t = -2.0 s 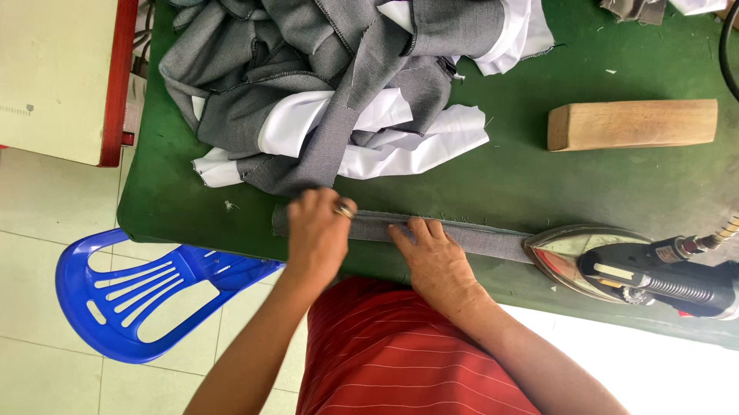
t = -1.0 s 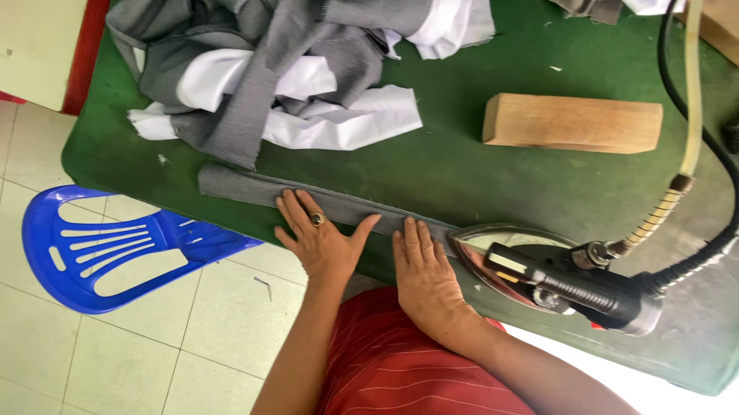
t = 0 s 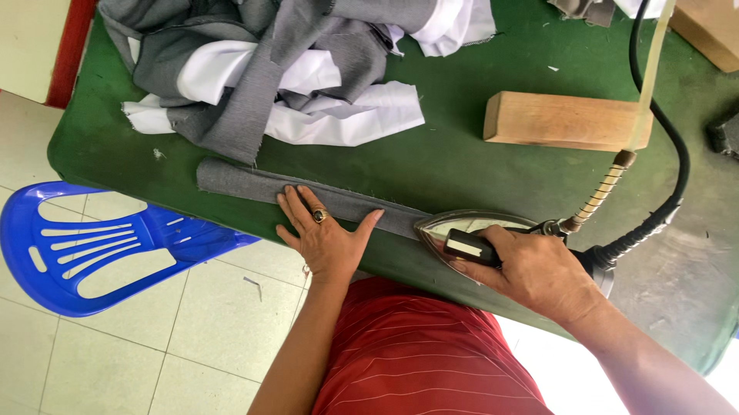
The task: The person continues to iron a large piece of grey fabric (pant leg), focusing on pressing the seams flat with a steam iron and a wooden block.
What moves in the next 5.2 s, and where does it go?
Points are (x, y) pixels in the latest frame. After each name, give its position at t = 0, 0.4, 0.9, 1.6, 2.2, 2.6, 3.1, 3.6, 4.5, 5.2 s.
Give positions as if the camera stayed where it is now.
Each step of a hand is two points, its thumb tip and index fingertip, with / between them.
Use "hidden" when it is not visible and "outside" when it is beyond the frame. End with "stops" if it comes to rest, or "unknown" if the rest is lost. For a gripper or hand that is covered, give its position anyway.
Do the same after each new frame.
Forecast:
steam iron: (514, 256) (480, 245) (466, 240) stops
long grey fabric strip: (393, 218) (369, 211) (342, 203) (337, 198) (336, 199) (336, 199) (326, 194) (326, 194) (326, 195) (339, 203)
left hand: (380, 216)/(303, 187) (349, 212)/(303, 188) (296, 213)/(297, 198) (256, 188)/(253, 167) (241, 179)/(235, 182) (246, 180)/(230, 178) (231, 185)/(221, 176) (227, 177)/(214, 176) (225, 188)/(232, 177) (255, 188)/(237, 173)
right hand: (466, 269)/(487, 245) (428, 267)/(449, 233) (353, 251)/(349, 228) (306, 211)/(289, 198) (308, 210)/(291, 198) (297, 205)/(283, 198) (260, 202)/(248, 190) (261, 203)/(249, 189) (261, 211)/(243, 193) (299, 223)/(285, 200)

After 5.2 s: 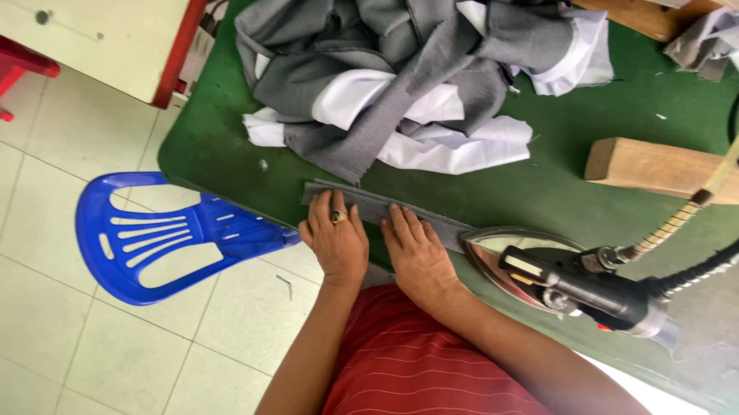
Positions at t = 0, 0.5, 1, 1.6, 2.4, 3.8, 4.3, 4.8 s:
steam iron: (562, 279) (562, 279) (554, 280) (508, 259) (438, 226) (391, 210) (396, 219) (360, 209)
long grey fabric strip: (453, 235) (426, 223) (447, 240) (409, 225) (334, 204) (445, 226) stops
pile of grey and white fabric: (406, 78) (406, 78) (406, 78) (406, 78) (406, 78) (406, 78) (409, 48) (379, 46)
left hand: (354, 207)/(339, 191) (401, 220)/(338, 192) (400, 218)/(331, 194) (399, 219)/(336, 192) (322, 220)/(325, 191) (294, 181)/(292, 168) (359, 113)/(352, 111) (302, 144)/(321, 135)
right hand: (397, 247)/(385, 222) (430, 268)/(416, 244) (513, 297)/(549, 284) (465, 278)/(493, 250) (384, 254)/(414, 220) (330, 231)/(363, 198) (341, 245)/(376, 216) (293, 220)/(329, 208)

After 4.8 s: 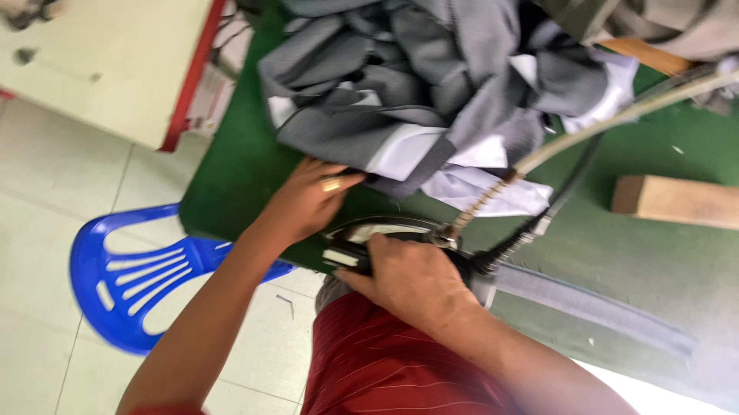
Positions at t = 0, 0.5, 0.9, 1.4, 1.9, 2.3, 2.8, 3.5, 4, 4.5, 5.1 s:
steam iron: (406, 256) (373, 245) (405, 259) (469, 275) (468, 277) (440, 268) (398, 259) (407, 258) (398, 255) (466, 270) (515, 279)
left hand: (340, 191)/(359, 180) (253, 225)/(260, 208) (281, 277)/(285, 261) (325, 297)/(333, 279) (357, 274)/(336, 248) (348, 264)/(331, 227) (307, 287)/(292, 266) (239, 254)/(236, 259) (342, 306)/(335, 312) (341, 277)/(341, 267) (441, 215)/(443, 203)
right hand: (346, 279)/(381, 262) (303, 263)/(341, 244) (352, 288)/(381, 256) (416, 294)/(450, 259) (425, 291)/(450, 265) (389, 281)/(426, 259) (346, 274)/(383, 245) (351, 274)/(388, 246) (340, 273)/(372, 243) (415, 286)/(443, 254) (464, 305)/(486, 276)

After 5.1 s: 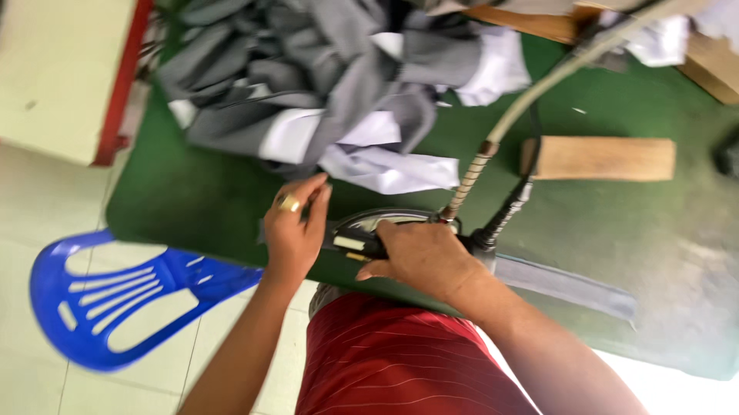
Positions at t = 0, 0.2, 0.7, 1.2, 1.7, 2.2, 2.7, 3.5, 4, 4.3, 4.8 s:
steam iron: (413, 244) (429, 251) (493, 266) (509, 266) (500, 270) (462, 263) (392, 248) (457, 263) (513, 273) (535, 277) (548, 281)
wooden pressing block: (598, 159) (598, 159) (608, 153) (355, 210) (327, 240) (259, 227) (234, 224) (288, 228) (336, 238) (360, 240) (364, 242)
left hand: (327, 190)/(325, 177) (445, 143)/(450, 128) (574, 173)/(583, 143) (334, 257)/(330, 191) (309, 259)/(336, 235) (235, 249)/(260, 217) (215, 252)/(225, 209) (275, 253)/(292, 215) (328, 262)/(347, 226) (352, 264)/(374, 226) (368, 268)/(380, 217)
right hand: (365, 274)/(389, 246) (386, 281)/(407, 254) (450, 286)/(462, 263) (453, 293)/(476, 272) (451, 291)/(483, 278) (408, 281)/(441, 271) (332, 272)/(367, 251) (421, 285)/(432, 264) (479, 294)/(488, 276) (504, 300)/(514, 284) (507, 311)/(515, 284)

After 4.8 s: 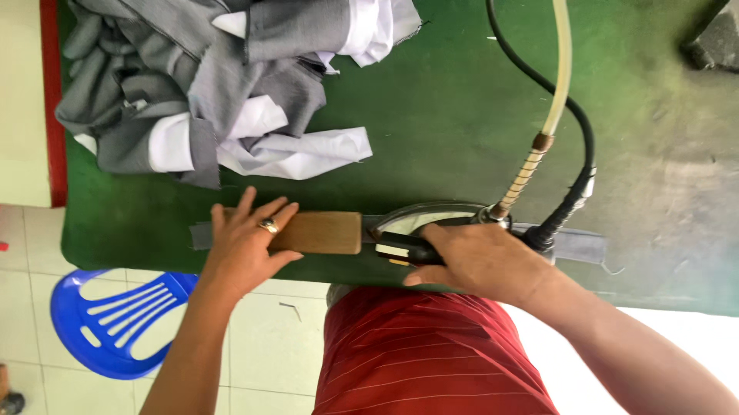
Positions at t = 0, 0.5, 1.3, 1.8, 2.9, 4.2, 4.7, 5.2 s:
steam iron: (462, 242) (463, 246) (378, 237) (480, 249) (586, 273) (630, 273) (541, 259) (566, 259)
wooden pressing block: (291, 232) (292, 232) (226, 230) (311, 233) (398, 235) (415, 239) (328, 233) (377, 234)
left hand: (295, 257)/(298, 205) (293, 257)/(295, 208) (233, 260)/(229, 208) (320, 257)/(316, 208) (405, 262)/(404, 213) (424, 265)/(421, 215) (333, 260)/(329, 210) (384, 265)/(382, 211)
right hand: (415, 282)/(434, 251) (403, 280)/(432, 252) (316, 270)/(350, 244) (421, 290)/(459, 263) (521, 309)/(558, 286) (575, 302)/(608, 282) (472, 283)/(512, 263) (503, 280)/(535, 265)

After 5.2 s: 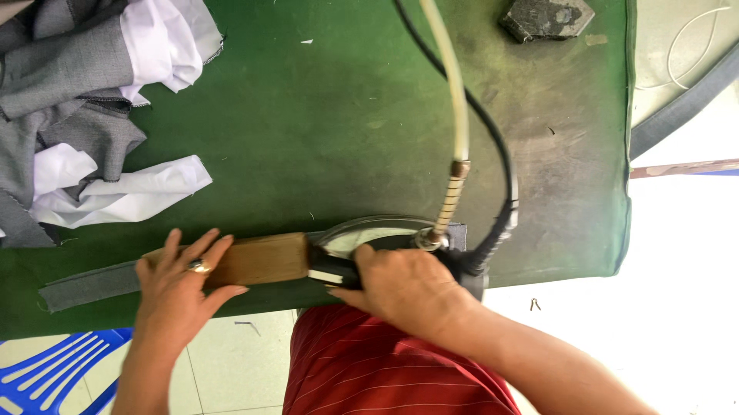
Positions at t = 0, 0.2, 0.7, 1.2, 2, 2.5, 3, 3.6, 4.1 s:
steam iron: (398, 259) (442, 261) (501, 268) (536, 271) (511, 255) (511, 260) (555, 265) (571, 80) (575, 88)
wooden pressing block: (227, 262) (266, 255) (332, 246) (373, 246) (322, 254) (334, 250) (389, 243) (434, 241) (272, 258)
left hand: (242, 291)/(229, 237) (281, 284)/(270, 229) (345, 274)/(338, 219) (382, 271)/(380, 221) (334, 276)/(326, 227) (349, 277)/(339, 222) (398, 268)/(395, 217) (440, 266)/(441, 216) (280, 283)/(274, 231)
right hand: (333, 294)/(374, 269) (380, 303)/(418, 272) (453, 298)/(493, 280) (495, 304)/(535, 287) (471, 288)/(503, 271) (467, 298)/(505, 274) (519, 296)/(555, 277) (619, 5)/(606, 49) (477, 231)/(477, 226)

